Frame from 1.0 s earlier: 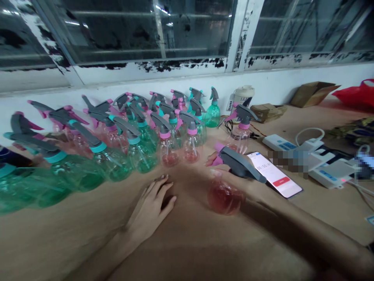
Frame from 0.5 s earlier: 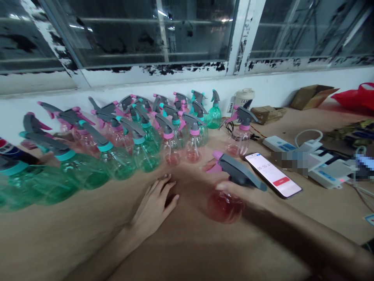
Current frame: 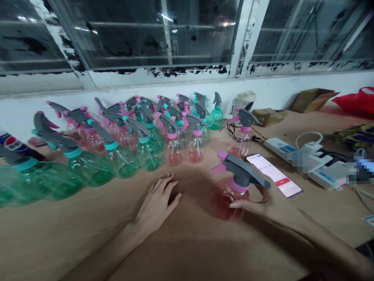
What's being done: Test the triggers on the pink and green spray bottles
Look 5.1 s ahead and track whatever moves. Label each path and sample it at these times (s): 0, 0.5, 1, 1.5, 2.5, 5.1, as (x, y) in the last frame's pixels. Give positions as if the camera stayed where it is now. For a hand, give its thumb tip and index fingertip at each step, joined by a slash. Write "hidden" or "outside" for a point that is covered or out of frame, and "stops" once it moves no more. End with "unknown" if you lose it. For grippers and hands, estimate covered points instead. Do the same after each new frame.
pink spray bottle with grey trigger: (231, 192) (232, 166) (224, 151) (218, 140) stops
pale pink spray bottle with grey trigger: (241, 138) (241, 138) (241, 138) (241, 138) (262, 128) (201, 171)
right hand: (232, 201)/(230, 166) (236, 167)/(233, 155) unknown

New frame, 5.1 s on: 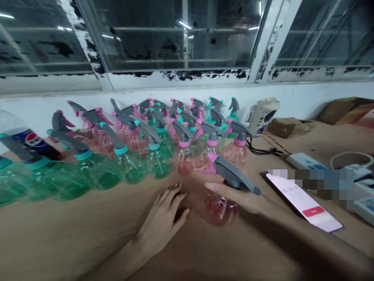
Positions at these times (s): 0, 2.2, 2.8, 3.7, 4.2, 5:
pale pink spray bottle with grey trigger: (223, 197) hidden (228, 206) (227, 208) stops

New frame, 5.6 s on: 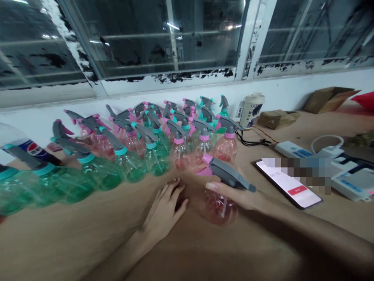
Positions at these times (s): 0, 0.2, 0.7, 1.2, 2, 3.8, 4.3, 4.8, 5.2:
pale pink spray bottle with grey trigger: (221, 197) (222, 199) (225, 201) (262, 162) (245, 140) hidden hidden (247, 143) (247, 143)
green spray bottle with grey trigger: hidden hidden hidden hidden hidden outside outside (84, 244) (185, 209)
left hand: (184, 200)/(184, 188) (184, 200)/(184, 187) (185, 199)/(185, 187) (185, 198)/(185, 188) (184, 199)/(184, 187) outside outside (70, 224)/(99, 200) (183, 204)/(191, 189)
right hand: (206, 186)/(202, 176) (208, 195)/(204, 169) (216, 196)/(223, 194) (267, 155)/(265, 145) (246, 133)/(247, 132) unknown

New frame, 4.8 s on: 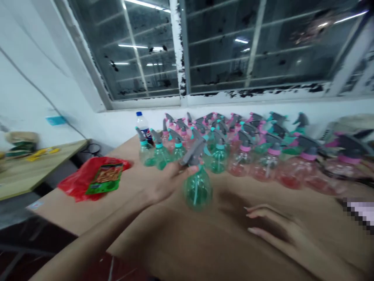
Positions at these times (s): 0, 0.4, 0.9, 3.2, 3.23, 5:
green spray bottle with grey trigger: (198, 181) (253, 196) (252, 190) (254, 183) stops
left hand: (196, 167)/(202, 163) (259, 188)/(263, 182) (273, 185)/(270, 170) (269, 175)/(261, 171) (269, 175)/(261, 171) (260, 175)/(260, 169)
right hand: (256, 230)/(252, 218) (253, 224)/(255, 186) (254, 220)/(249, 179) (264, 218)/(260, 186) (264, 218)/(260, 186) (266, 206)/(263, 184)

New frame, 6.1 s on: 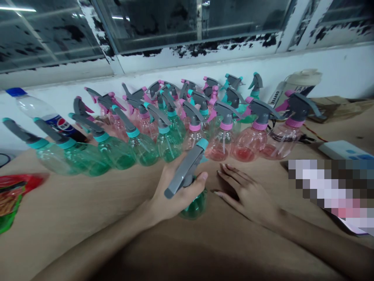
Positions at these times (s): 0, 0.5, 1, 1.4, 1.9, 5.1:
green spray bottle with grey trigger: (192, 191) (192, 192) (191, 193) (189, 193) (187, 195) (35, 163)
left hand: (204, 171)/(202, 165) (204, 173)/(205, 160) (208, 172)/(204, 167) (206, 175)/(200, 170) (205, 183)/(199, 156) (29, 152)/(24, 148)

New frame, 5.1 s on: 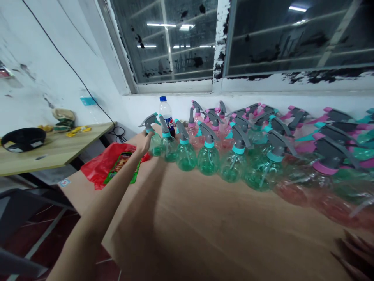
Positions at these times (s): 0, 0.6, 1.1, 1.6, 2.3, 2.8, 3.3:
green spray bottle with grey trigger: (168, 145) (168, 146) (161, 142) (199, 167) (301, 234) (298, 237) (292, 235)
left hand: (154, 131)/(152, 128) (166, 139)/(160, 134) (161, 133)/(155, 129) unknown

